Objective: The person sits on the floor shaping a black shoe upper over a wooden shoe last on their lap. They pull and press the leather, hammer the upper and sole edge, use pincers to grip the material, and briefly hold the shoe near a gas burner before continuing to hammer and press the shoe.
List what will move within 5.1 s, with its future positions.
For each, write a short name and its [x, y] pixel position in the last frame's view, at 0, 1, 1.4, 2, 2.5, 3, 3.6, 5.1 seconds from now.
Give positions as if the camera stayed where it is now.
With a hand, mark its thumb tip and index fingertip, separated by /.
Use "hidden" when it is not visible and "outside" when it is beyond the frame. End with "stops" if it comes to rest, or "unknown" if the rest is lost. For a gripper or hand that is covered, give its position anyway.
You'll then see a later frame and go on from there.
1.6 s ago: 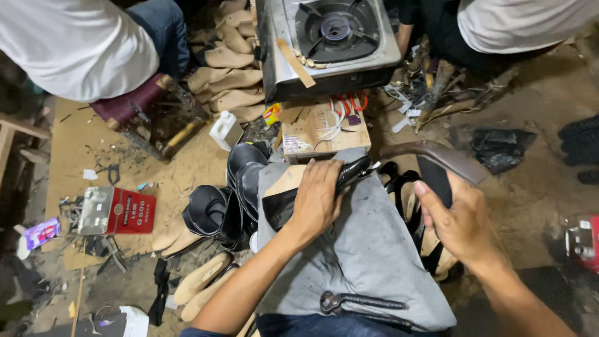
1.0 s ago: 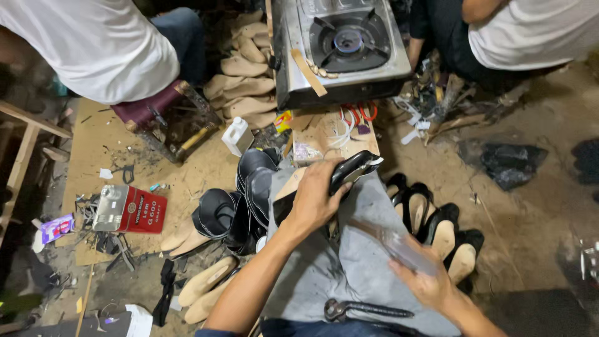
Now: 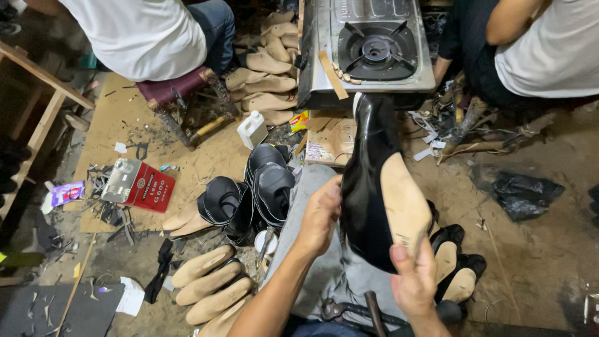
black shoe upper on wooden last: [382, 185] [327, 195] [319, 167] [315, 163] [335, 228] [333, 231] [325, 227] [416, 24]
dark metal pincers: [356, 314] [356, 314] [343, 305] [334, 294] [389, 220] [354, 190] [343, 229] [336, 300]
left hand: [339, 183]/[356, 175] [313, 166]/[311, 148] [323, 159]/[311, 136] [317, 154]/[304, 130] [335, 213]/[323, 179] [332, 207]/[324, 186] [327, 206]/[314, 177] [335, 200]/[343, 189]
right hand: [399, 245]/[403, 212] [365, 248]/[347, 251] [332, 310]/[330, 303] [318, 311]/[327, 297] [373, 229]/[385, 225] [338, 204]/[352, 200] [334, 250]/[343, 245] [420, 41]/[401, 34]

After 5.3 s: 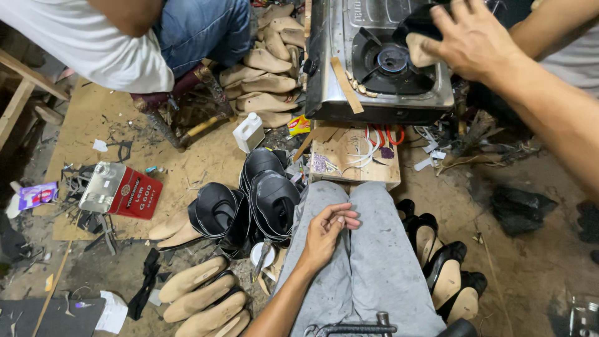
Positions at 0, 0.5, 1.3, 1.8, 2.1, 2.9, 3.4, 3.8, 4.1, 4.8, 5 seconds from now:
black shoe upper on wooden last: [438, 34] [432, 52] [432, 36] [377, 199] [351, 219] [359, 191] [351, 198] [366, 203] [384, 216] [359, 208] [363, 206]
dark metal pincers: [348, 330] [348, 330] [348, 330] [348, 330] [348, 330] [388, 272] [395, 167] [415, 226] [427, 264] [389, 218] [391, 206]
left hand: [342, 217]/[350, 205] [343, 217]/[350, 206] [341, 217]/[348, 206] [320, 175]/[324, 153] [334, 187]/[334, 167] [357, 181]/[342, 147] [337, 184]/[342, 161] [354, 185]/[365, 162] [373, 211]/[385, 183] [346, 190]/[360, 165] [351, 189]/[363, 166]
right hand: [439, 49]/[419, 35] [426, 47]/[437, 25] [435, 57]/[425, 26] [427, 210]/[385, 203] [386, 246]/[358, 253] [380, 269]/[375, 267] [358, 182]/[375, 170] [401, 238]/[397, 231] [403, 258]/[384, 240] [368, 221]/[383, 214] [393, 228]/[400, 216]

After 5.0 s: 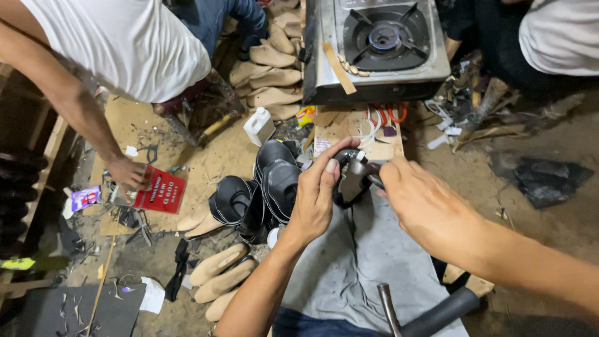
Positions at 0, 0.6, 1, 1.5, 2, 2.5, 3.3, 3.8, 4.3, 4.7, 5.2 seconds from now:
black shoe upper on wooden last: [349, 178] [343, 176] [346, 177] [342, 178] [340, 180] [344, 184] [336, 186] [343, 190] [337, 192] [335, 194] [332, 197]
dark metal pincers: [373, 174] [388, 196] [379, 146] [362, 158] [366, 150] [390, 198] [355, 189] [364, 186] [358, 185] [355, 193] [352, 191]
left hand: [334, 162]/[349, 140] [327, 155]/[341, 135] [323, 165]/[334, 140] [319, 163]/[328, 142] [318, 171]/[328, 149] [325, 176]/[333, 146] [328, 170]/[336, 148] [333, 180]/[334, 144] [326, 181]/[326, 141] [329, 182]/[321, 141] [320, 189]/[313, 143]
right hand: [384, 199]/[390, 187] [377, 207]/[376, 205] [355, 165]/[368, 147] [351, 159]/[359, 146] [350, 159]/[358, 146] [387, 213]/[378, 205] [352, 200]/[362, 188] [379, 206]/[381, 191] [381, 206]/[378, 197] [352, 205]/[360, 194] [357, 211]/[362, 196]

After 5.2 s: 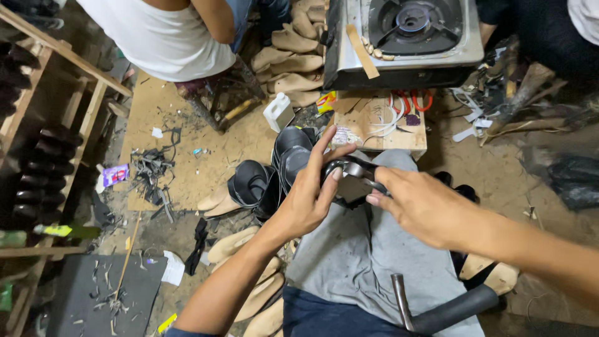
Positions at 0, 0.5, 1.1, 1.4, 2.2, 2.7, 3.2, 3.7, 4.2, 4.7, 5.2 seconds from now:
black shoe upper on wooden last: [350, 182] [347, 178] [347, 183] [353, 186] [349, 192] [350, 191] [344, 190] [340, 190] [332, 188] [353, 215] [375, 218]
cobbler's hammer with black handle: [431, 319] [431, 319] [431, 319] [431, 319] [431, 319] [431, 319] [431, 319] [431, 319] [431, 319] [429, 322] [560, 212]
dark metal pincers: [371, 177] [380, 199] [369, 159] [378, 216] [360, 208] [378, 212] [353, 219] [347, 225] [332, 274] [351, 311] [351, 311]
left hand: [338, 173]/[333, 125] [327, 165]/[323, 121] [339, 177]/[334, 132] [336, 184]/[332, 136] [333, 188]/[331, 149] [332, 195]/[330, 154] [323, 201]/[322, 164] [319, 206]/[317, 173] [313, 207]/[311, 177] [361, 203]/[357, 184] [363, 139]/[393, 163]
right hand: [375, 199]/[382, 184] [374, 216]/[375, 207] [357, 171]/[366, 159] [375, 236]/[364, 226] [374, 223]/[373, 216] [374, 228]/[371, 220] [361, 229]/[358, 221] [336, 237]/[343, 227] [332, 294]/[335, 279] [456, 320]/[441, 286] [491, 245]/[483, 237]

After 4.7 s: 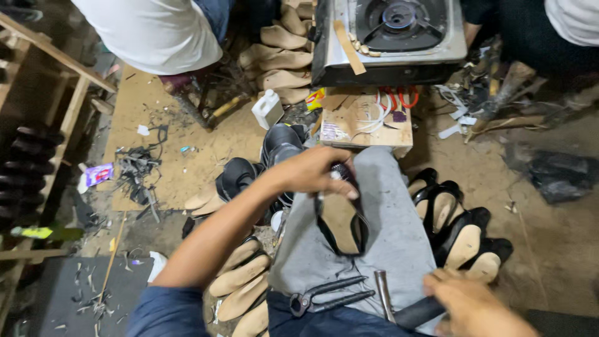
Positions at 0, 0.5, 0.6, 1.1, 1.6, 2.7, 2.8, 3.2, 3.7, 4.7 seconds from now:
black shoe upper on wooden last: [340, 210] [361, 213] [361, 213] [363, 216] [364, 219] [369, 218] [368, 222] [368, 219] [368, 219] [361, 219]
cobbler's hammer with black handle: [414, 314] [532, 203] [588, 283] [430, 211] [427, 215] [446, 193] [390, 186] [398, 181] [405, 211] [420, 292]
left hand: [347, 198]/[344, 180] [349, 135]/[379, 159] [349, 136]/[379, 160] [353, 139]/[378, 164] [357, 139]/[381, 164] [355, 138]/[383, 162] [355, 136]/[379, 153] [347, 133]/[383, 165] [352, 134]/[380, 160] [353, 157]/[380, 170]
right hand: [440, 311]/[426, 279] [471, 237]/[464, 229] [487, 253]/[473, 242] [407, 211]/[410, 203] [400, 227]/[405, 222] [429, 195]/[424, 195] [380, 199]/[401, 204] [389, 207]/[394, 204] [394, 229]/[401, 228] [434, 287]/[428, 273]

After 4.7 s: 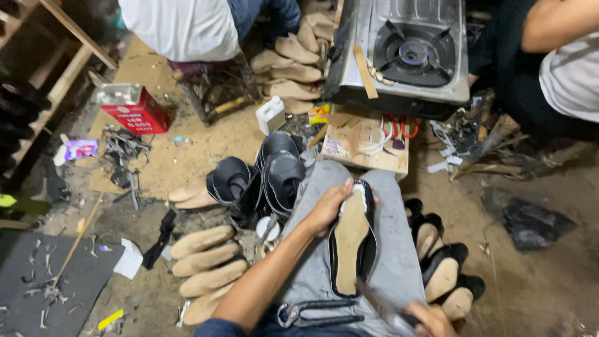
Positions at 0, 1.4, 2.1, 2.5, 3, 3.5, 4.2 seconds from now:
black shoe upper on wooden last: [352, 239] [382, 217] [372, 228] [369, 238] [373, 240] [388, 202] [368, 207]
cobbler's hammer with black handle: [398, 316] [431, 305] stops
left hand: [354, 178]/[377, 194] [383, 201]/[380, 150] [356, 157]/[367, 141] [361, 168]/[379, 157] [359, 177]/[382, 166] [350, 192]/[370, 178] [337, 216]/[351, 212]
right hand: [408, 314]/[403, 300] [375, 265]/[405, 236] [398, 267]/[386, 241] [396, 269]/[380, 249] [400, 277]/[391, 248] [391, 247]/[411, 216] [365, 265]/[373, 254]

